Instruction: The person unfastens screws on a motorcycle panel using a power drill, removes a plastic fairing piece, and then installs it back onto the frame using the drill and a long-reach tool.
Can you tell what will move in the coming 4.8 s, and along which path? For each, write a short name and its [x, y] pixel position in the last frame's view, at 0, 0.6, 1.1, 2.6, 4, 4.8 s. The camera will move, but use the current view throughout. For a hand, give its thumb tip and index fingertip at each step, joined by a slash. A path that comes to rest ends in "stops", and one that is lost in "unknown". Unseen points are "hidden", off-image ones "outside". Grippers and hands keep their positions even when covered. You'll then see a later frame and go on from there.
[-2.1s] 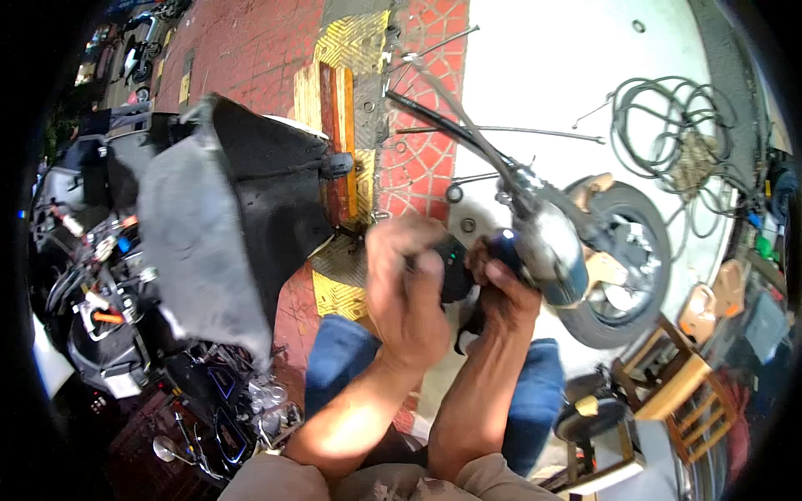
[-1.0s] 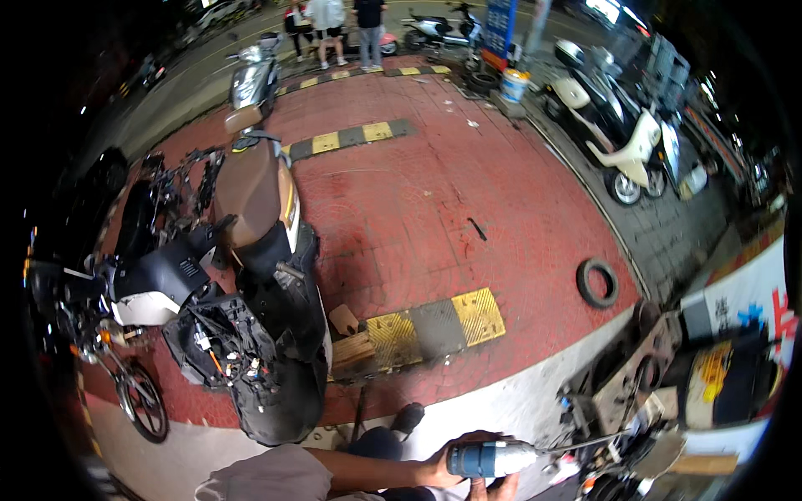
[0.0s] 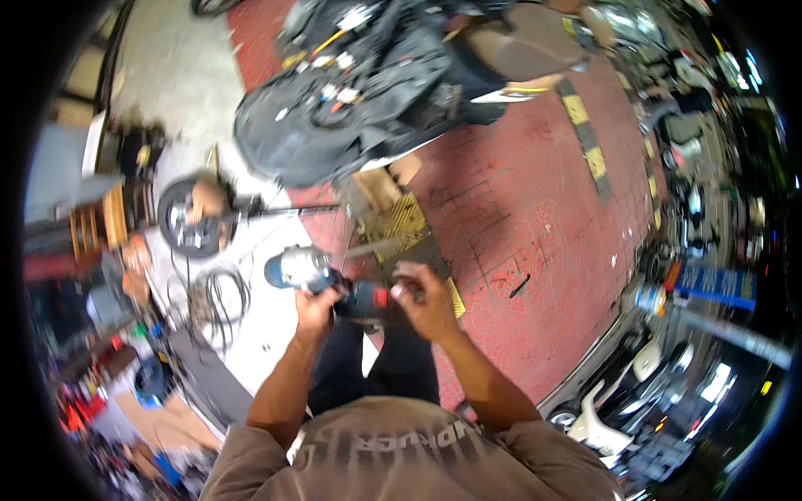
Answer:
blue cordless impact driver with long bit: [326, 283] [286, 276] [309, 255] [282, 283] [289, 278] [289, 278]
white pointed side trim panel: [401, 153] [401, 153] [373, 180] [367, 186] [388, 167] [381, 168]
left hand: [338, 290]/[333, 276] [281, 274]/[276, 273] [300, 249]/[299, 250] [285, 277]/[275, 278] [334, 170]/[338, 166] [339, 168]/[336, 164]
right hand: [395, 291]/[401, 269] [371, 173]/[360, 185] [377, 164]/[352, 159] [365, 165]/[352, 163] [371, 168]/[361, 168] [378, 167]/[368, 169]

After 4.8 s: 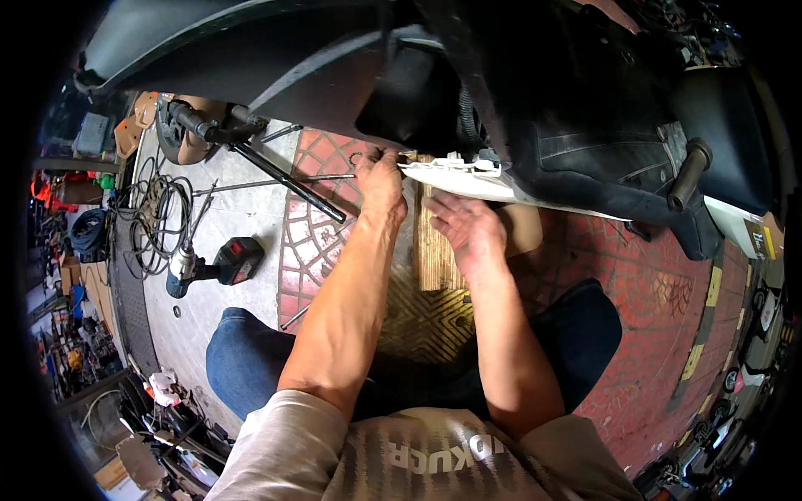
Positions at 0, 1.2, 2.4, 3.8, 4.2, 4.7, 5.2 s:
white pointed side trim panel: [466, 179] [488, 171] [446, 194] [451, 179] [438, 178] [432, 179] [484, 176]
left hand: [393, 147]/[394, 137] [397, 148]/[387, 127] [415, 131]/[400, 120] [413, 128]/[398, 112] [422, 139]/[416, 123] [438, 141]/[436, 134] [433, 144]/[443, 137]
right hand: [468, 194]/[448, 187] [419, 216]/[434, 175] [443, 213]/[449, 147] [467, 201]/[456, 147] [459, 207]/[465, 155] [454, 209]/[451, 145] [569, 161]/[576, 160]

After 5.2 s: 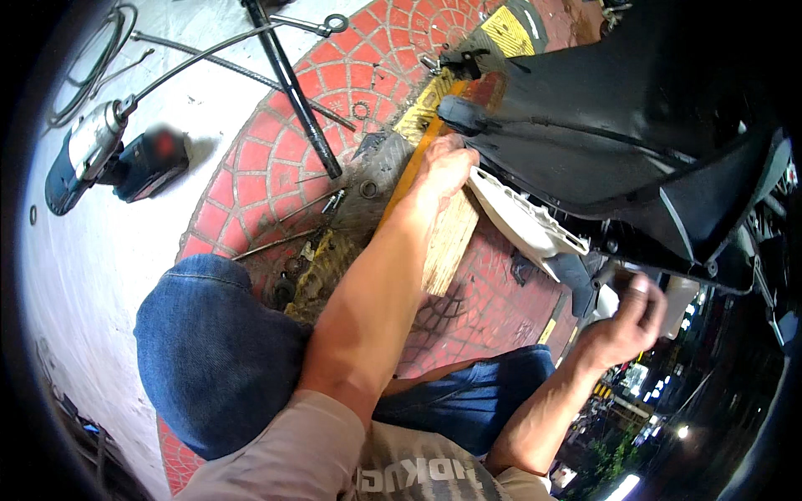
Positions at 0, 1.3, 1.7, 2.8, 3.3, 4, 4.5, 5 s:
large black plastic front fairing: [620, 157] [627, 154] [616, 141] [612, 139] [620, 140] [613, 145] [618, 145] [601, 133]
white pointed side trim panel: [520, 219] [520, 215] [509, 197] stops
left hand: [473, 157]/[473, 153] [466, 145]/[464, 153] [475, 151]/[473, 159] [481, 151]/[478, 159] [482, 148]/[477, 154] [482, 148]/[481, 156] [466, 127]/[459, 120] unknown
right hand: [639, 279]/[632, 275] [572, 211]/[632, 238] [582, 203]/[639, 253] [588, 219]/[625, 241] [575, 200]/[622, 257] [579, 204]/[629, 247] [575, 207]/[617, 248] [560, 190]/[599, 244]

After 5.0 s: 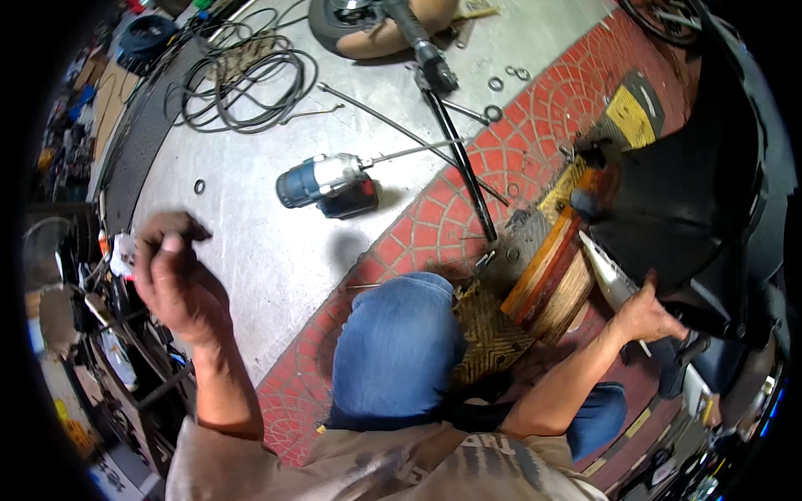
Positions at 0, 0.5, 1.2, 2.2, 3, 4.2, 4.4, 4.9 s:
blue cordless impact driver with long bit: [328, 188] [340, 179] [503, 209] [512, 197] [519, 191] stops
large black plastic front fairing: [683, 219] [704, 227] [697, 236] stops
left hand: [197, 230]/[208, 210] [349, 188]/[345, 173] [509, 230]/[507, 222] [529, 222]/[523, 221] [537, 215]/[532, 214] [534, 215]/[526, 214] [537, 214]/[530, 213] [530, 226]/[534, 213]
right hand: [654, 269]/[681, 319] [660, 277]/[685, 318] [660, 284]/[687, 315] [660, 286]/[691, 316] [659, 284]/[689, 310] stops

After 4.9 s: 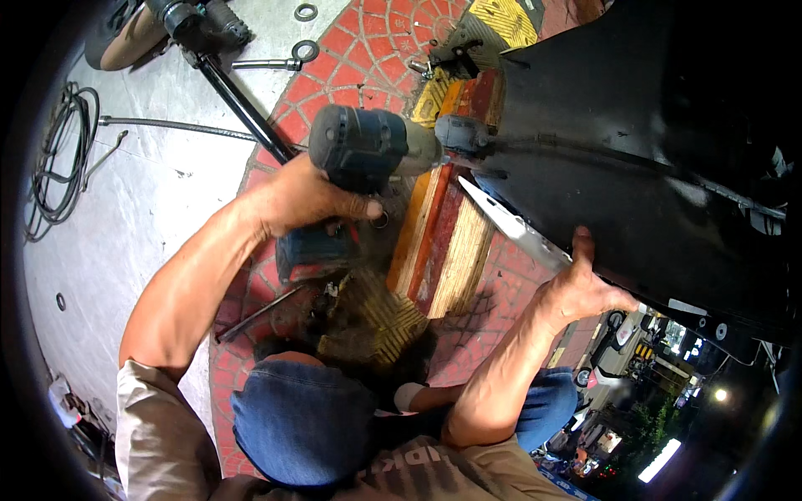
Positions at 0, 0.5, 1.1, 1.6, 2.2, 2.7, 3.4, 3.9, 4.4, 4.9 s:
blue cordless impact driver with long bit: [348, 182] [356, 235] [390, 268] [388, 281] [379, 294] [344, 262] [92, 292] [96, 274] [102, 306] [102, 306]
large black plastic front fairing: [633, 163] [625, 169] [632, 170] [635, 170] [645, 165] [649, 158] [638, 162] [644, 177] [631, 164] [606, 129]
left hand: [381, 207]/[384, 180] [370, 173]/[398, 216] [393, 173]/[429, 223] [406, 191]/[431, 237] [406, 192]/[424, 232] [384, 196]/[377, 205] [101, 276]/[85, 259] [103, 267]/[92, 253] [264, 260]/[246, 267] [478, 144]/[474, 185]
right hand: [586, 228]/[636, 263] [587, 227]/[638, 262] [586, 228]/[638, 263] [585, 230]/[638, 264] [583, 221]/[626, 264] [582, 216]/[632, 267] [586, 251]/[627, 256] [600, 259]/[621, 243] [599, 230]/[618, 223] [600, 224]/[623, 219]

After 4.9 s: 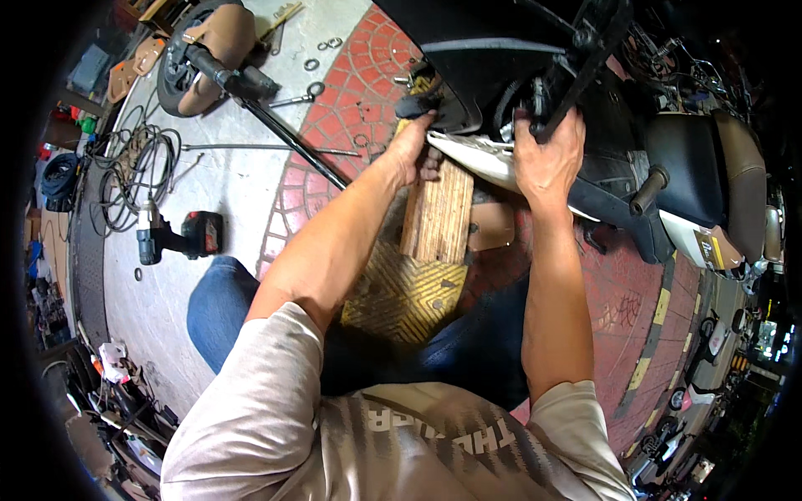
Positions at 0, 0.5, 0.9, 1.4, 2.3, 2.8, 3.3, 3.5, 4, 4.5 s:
large black plastic front fairing: [501, 44] [512, 47] [537, 47] [528, 49] [564, 51] [541, 45] [504, 20] [512, 25] [516, 25] [523, 13]
left hand: [433, 110]/[440, 141] [432, 116]/[450, 131] [445, 117]/[448, 136] [429, 117]/[445, 135] [418, 114]/[445, 126] [430, 124]/[424, 131] [485, 97]/[497, 112] [488, 105]/[499, 111] [427, 108]/[437, 118] [468, 117]/[466, 140]
right hand: [523, 112]/[555, 104] [521, 115]/[551, 107] [492, 159]/[551, 122] [503, 147]/[546, 123] [511, 152]/[543, 146] [487, 217]/[499, 217] [389, 195]/[398, 187] [409, 187]/[413, 179] [419, 182]/[430, 173] unknown

